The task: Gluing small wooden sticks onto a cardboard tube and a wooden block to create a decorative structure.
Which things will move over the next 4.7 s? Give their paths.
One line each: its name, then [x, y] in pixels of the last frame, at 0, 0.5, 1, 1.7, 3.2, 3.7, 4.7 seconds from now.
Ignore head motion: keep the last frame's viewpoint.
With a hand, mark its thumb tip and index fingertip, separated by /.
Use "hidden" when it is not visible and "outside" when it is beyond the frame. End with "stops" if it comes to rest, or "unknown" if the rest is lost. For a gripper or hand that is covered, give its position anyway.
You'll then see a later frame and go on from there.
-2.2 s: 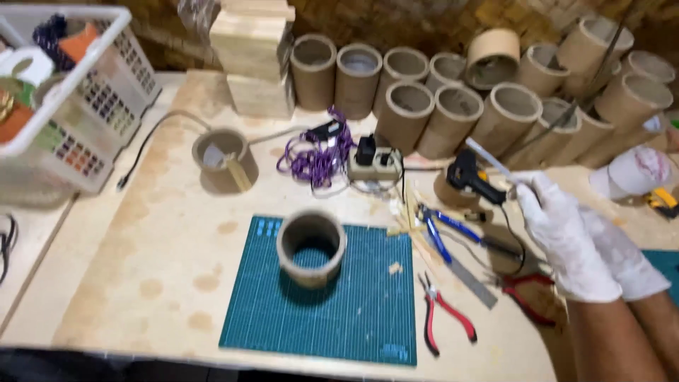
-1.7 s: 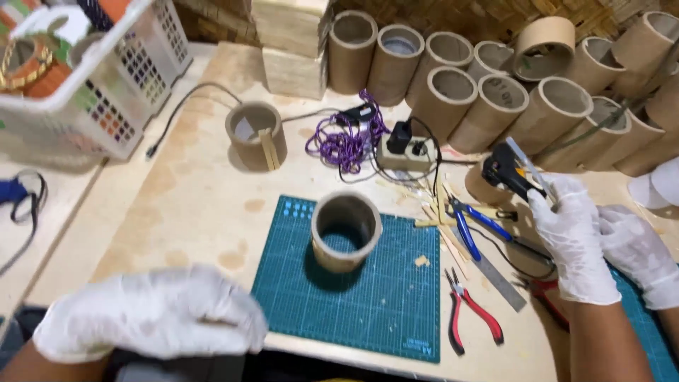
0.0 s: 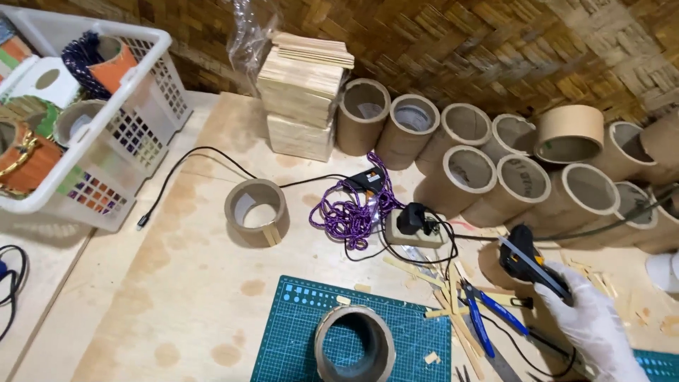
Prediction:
black hot glue gun: [523, 258] [521, 255] [524, 263] [466, 308] [454, 282] [452, 291] [509, 362]
translucent glue stick: [534, 266] [530, 266] [533, 271] [511, 301] [554, 375] outside outside
right hand: [542, 288]/[546, 263] [538, 288]/[543, 264] [543, 298]/[549, 277] [471, 365]/[477, 312] outside outside outside/[480, 330]

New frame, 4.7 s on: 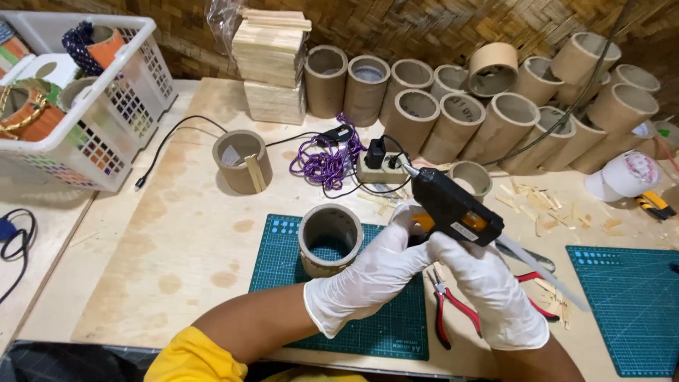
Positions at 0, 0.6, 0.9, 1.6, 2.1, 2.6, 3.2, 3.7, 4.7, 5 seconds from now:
black hot glue gun: [454, 209] [465, 239] [491, 233] [514, 223] [517, 219] [501, 220] [484, 246] [479, 273] [456, 272] [452, 279]
translucent glue stick: [541, 272] [556, 262] [570, 266] [584, 265] [573, 245] [571, 264] [558, 266] [575, 272] [516, 247] [519, 250]
flat wooden stick: [415, 231] [415, 231] [415, 231] hidden hidden [439, 221] [414, 274] [403, 281] [396, 253] [401, 258]
left hand: [441, 239]/[449, 212] [335, 290]/[342, 252] [347, 290]/[344, 249] [425, 242]/[425, 229] [411, 230]/[412, 228] [414, 239]/[424, 226] [399, 289]/[417, 300] [379, 295]/[386, 313] [361, 280]/[377, 289] [364, 283]/[378, 293]
right hand: [436, 235]/[438, 210] [458, 260]/[436, 232] [481, 252]/[463, 224] [492, 241]/[497, 215] [504, 241]/[495, 208] [490, 236]/[492, 219] [473, 259]/[453, 238] [476, 271]/[445, 262] [465, 292]/[429, 276] [464, 299]/[427, 284]

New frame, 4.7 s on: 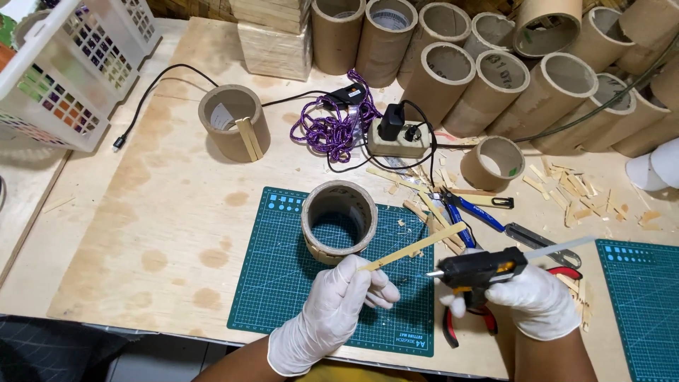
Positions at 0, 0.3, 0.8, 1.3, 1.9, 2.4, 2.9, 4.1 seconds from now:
black hot glue gun: [480, 268] [473, 276] [473, 282] [454, 276] [460, 275] [453, 273] [454, 275] [450, 268]
translucent glue stick: [559, 247] [563, 256] [586, 310] [555, 302] [554, 279] [556, 288] [562, 289] [552, 281]
flat wooden stick: [414, 247] [419, 252] [420, 256] [411, 254] [414, 259] [405, 254] [406, 251] [396, 242]
flat wooden stick: hidden hidden [431, 234] [423, 232] [422, 237] [409, 235] [411, 229] [408, 216]
left hand: [368, 273]/[385, 282] [371, 276]/[387, 286] [371, 273]/[390, 287] [363, 273]/[381, 286] [374, 290]/[386, 295] [366, 286]/[389, 294] [366, 282]/[385, 282] [361, 272]/[382, 268]
right hand: [489, 294]/[445, 268] [486, 301]/[442, 276] [458, 287]/[443, 265] [449, 292]/[427, 268] [463, 301]/[438, 262] [454, 295]/[436, 252] [451, 294]/[433, 266] [446, 289]/[438, 258]

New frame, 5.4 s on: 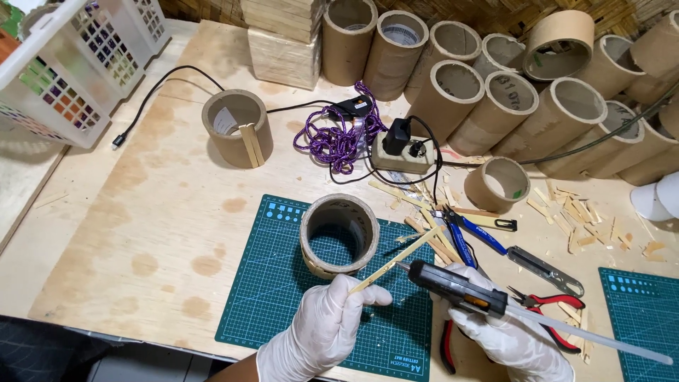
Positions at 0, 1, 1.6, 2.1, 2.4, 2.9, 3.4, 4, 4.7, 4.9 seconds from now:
black hot glue gun: [456, 289] [536, 186] [520, 183] stops
translucent glue stick: [589, 335] [538, 267] [487, 231] stops
flat wooden stick: [395, 260] [363, 257] [382, 243] [415, 228] [347, 167] [391, 205] [418, 251] [408, 238] [364, 260] [354, 253]
flat wooden stick: [410, 237] [398, 259] [397, 256] [425, 262] [437, 247] [401, 241] stops
left hand: [357, 293]/[377, 283] [308, 275]/[323, 297] [328, 253]/[334, 280] [351, 233]/[361, 262] [291, 188]/[303, 214] [327, 209]/[337, 236] [359, 249]/[363, 278] [358, 279]/[340, 264] [327, 261]/[326, 235] [327, 262]/[325, 233]
right hand: [453, 307]/[448, 267] [532, 187]/[525, 202] [523, 217]/[541, 168] [461, 242]/[434, 227] [484, 212]/[465, 213] [503, 246]/[487, 233] [475, 266]/[472, 265] [444, 252]/[442, 242] [413, 256]/[405, 251] [400, 259]/[392, 250]

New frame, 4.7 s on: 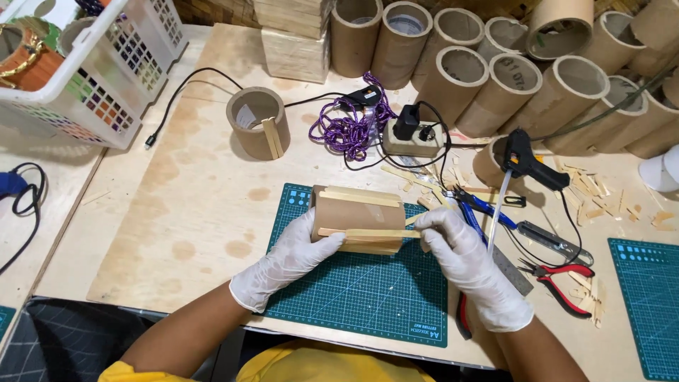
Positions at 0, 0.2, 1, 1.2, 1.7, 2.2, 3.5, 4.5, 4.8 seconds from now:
flat wooden stick: [382, 233] [373, 228] [373, 238] [373, 238] [370, 238] [367, 234] [364, 238] [363, 242] [364, 244]
left hand: [349, 234]/[346, 213] [350, 235]/[345, 211] [348, 242]/[352, 207] [347, 243]/[351, 206] [346, 244]/[351, 211] [344, 240]/[348, 214] [345, 241]/[349, 212] [349, 243]/[355, 225] [349, 242]/[357, 224]
right hand: [428, 228]/[420, 223] [415, 230]/[408, 223] [416, 239]/[406, 231] [416, 243]/[406, 234] [414, 244]/[401, 234] [415, 241]/[399, 227] [423, 245]/[396, 230] [381, 237]/[403, 188] [381, 241]/[398, 195]

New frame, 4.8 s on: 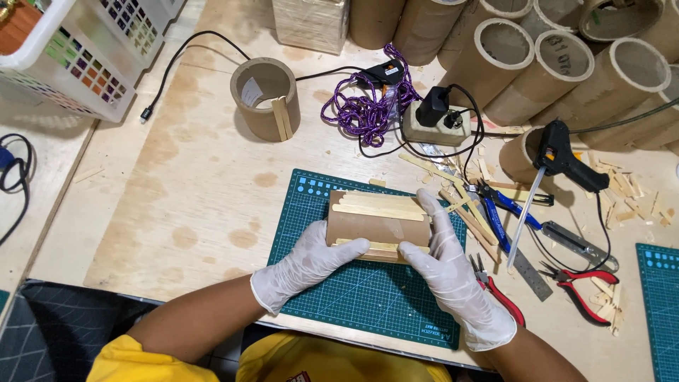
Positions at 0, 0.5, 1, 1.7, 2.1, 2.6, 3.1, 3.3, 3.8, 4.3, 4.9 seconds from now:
cardboard tube covered with sticks: [379, 226] [380, 233] [378, 233] [377, 227] [378, 227] [372, 225] [370, 247] [368, 250] [370, 250] [368, 247] [367, 245]
flat wooden stick: [380, 246] [381, 259] [382, 255] [382, 247] [384, 243] [379, 240] [378, 270] stops
blue-handled cutters: [500, 207] [500, 207] [500, 207] [500, 207] [504, 207] [590, 247] [476, 310] [460, 314] [459, 318] [450, 304] [446, 298]
left hand: [365, 244]/[372, 222] [380, 265]/[377, 224] [386, 260]/[378, 229] [371, 253]/[367, 212] [373, 251]/[369, 209] [364, 249]/[364, 208] [361, 277]/[358, 233] [361, 283]/[354, 238] [364, 285]/[348, 233] stops
right hand: [401, 246]/[420, 192] [392, 261]/[420, 205] [402, 264]/[430, 207] [506, 249]/[506, 228] [504, 251]/[506, 219] [599, 272]/[579, 256] [476, 322]/[468, 289] [462, 332]/[455, 283] [466, 339]/[450, 288] [458, 325]/[444, 280] [453, 315]/[442, 275]

